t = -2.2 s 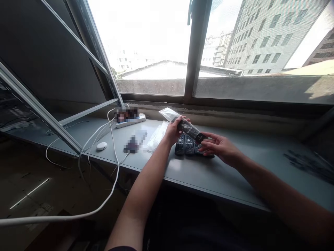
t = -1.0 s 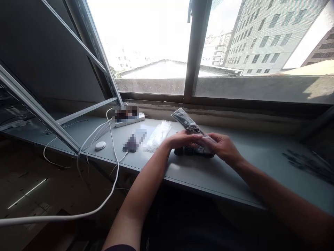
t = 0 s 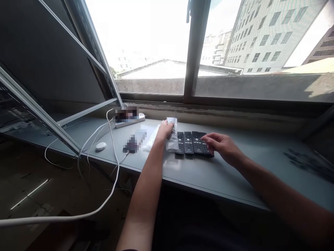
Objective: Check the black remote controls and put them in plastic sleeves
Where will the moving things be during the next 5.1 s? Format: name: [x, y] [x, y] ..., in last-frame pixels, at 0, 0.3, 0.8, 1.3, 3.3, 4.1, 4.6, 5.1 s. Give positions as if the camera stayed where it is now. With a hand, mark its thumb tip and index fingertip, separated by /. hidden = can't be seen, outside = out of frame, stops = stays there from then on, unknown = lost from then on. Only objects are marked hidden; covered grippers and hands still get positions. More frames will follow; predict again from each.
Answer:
black remote control: [178, 138] [172, 141] stops
clear plastic sleeve: [178, 139] [171, 143] stops
white earbud case: [101, 146] [101, 146] [101, 146] [101, 146] [116, 229] [164, 198] [170, 195] [173, 189]

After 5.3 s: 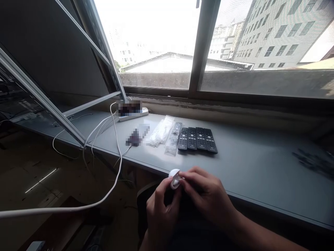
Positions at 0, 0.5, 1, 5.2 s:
white earbud case: [175, 179] [180, 180] [178, 183] [104, 138]
left hand: [175, 190]/[171, 181] [179, 192]/[184, 184] [176, 191]/[176, 186] unknown
right hand: [183, 182]/[177, 179] [182, 179]/[174, 175] [183, 194]/[174, 172] [118, 156]/[114, 150]

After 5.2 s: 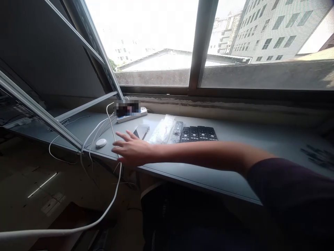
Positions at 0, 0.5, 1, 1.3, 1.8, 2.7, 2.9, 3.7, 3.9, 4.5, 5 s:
clear plastic sleeve: hidden hidden hidden [166, 124] [165, 124] [175, 114] [192, 110] [190, 117] [190, 122] [182, 116] [187, 120]
right hand: [117, 161]/[113, 154] [200, 136]/[196, 132] [202, 144]/[198, 136] [203, 144]/[199, 136] [203, 144]/[199, 135] [202, 136]/[197, 127] [204, 120]/[197, 121] [206, 129]/[206, 132] [203, 131]/[204, 135] [204, 131]/[202, 128] [204, 134]/[197, 126]

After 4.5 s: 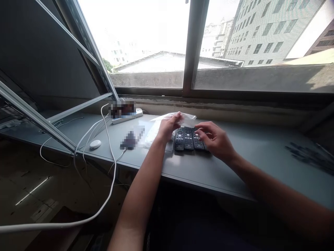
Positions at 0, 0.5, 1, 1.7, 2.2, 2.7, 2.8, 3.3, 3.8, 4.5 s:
clear plastic sleeve: [176, 116] [181, 121] [182, 120] [180, 121] [171, 116] [174, 116] [173, 114] [168, 113] [174, 115] [172, 113]
black remote control: [207, 141] [207, 141] [207, 141] [207, 141] [206, 139] [209, 127] [208, 129] [206, 129] [206, 130] [206, 131]
left hand: [181, 112]/[181, 116] [185, 116]/[184, 120] [179, 113]/[185, 113] [178, 112]/[182, 112] [167, 111]/[168, 108] [171, 111]/[171, 108] [170, 109]/[170, 107] [164, 108]/[165, 105] [171, 111]/[173, 108] [168, 111]/[170, 106]
right hand: [197, 131]/[194, 129] [197, 134]/[190, 126] [192, 140]/[187, 129] [192, 141]/[186, 132] [203, 135]/[205, 129] [206, 125]/[207, 125] [207, 121]/[204, 126] [207, 123]/[197, 123] [206, 122]/[197, 124] [207, 125]/[202, 123]

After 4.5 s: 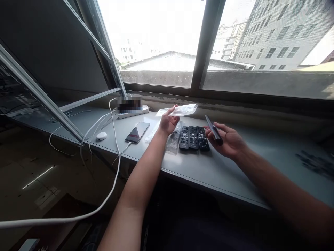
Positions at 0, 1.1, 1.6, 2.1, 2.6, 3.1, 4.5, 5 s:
clear plastic sleeve: [178, 110] [178, 112] [178, 112] [178, 111] [177, 111] [171, 112] [175, 107] [180, 103]
black remote control: [213, 130] [209, 125] [211, 124] [210, 130] [210, 123] [204, 127] [193, 118] [197, 116]
left hand: [175, 108]/[177, 104] [175, 108]/[176, 104] [175, 109]/[177, 105] [175, 108]/[176, 105] [174, 108]/[174, 104] [170, 107]/[171, 104] [191, 113]/[190, 114] [183, 107]/[180, 112]
right hand: [214, 125]/[208, 123] [215, 123]/[208, 123] [211, 128]/[209, 122] [204, 132]/[205, 127] [210, 123]/[206, 124] [205, 127]/[201, 125] [204, 128]/[206, 126] [207, 126]/[209, 125]

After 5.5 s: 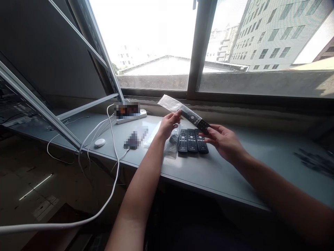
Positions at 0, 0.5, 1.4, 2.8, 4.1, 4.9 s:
clear plastic sleeve: [178, 109] [182, 115] [170, 114] [183, 122] [194, 123] [192, 122]
black remote control: [195, 120] [193, 121] [182, 117] [182, 121] [193, 122] [189, 120]
left hand: [181, 111]/[178, 118] [189, 118]/[183, 125] [176, 110]/[176, 114] [195, 124]/[192, 125] [184, 116]/[180, 113] [180, 116]/[177, 112]
right hand: [206, 128]/[207, 127] [205, 128]/[206, 127] [205, 128]/[201, 126] [201, 133]/[200, 129] [203, 130]/[207, 135] [206, 130]/[207, 124]

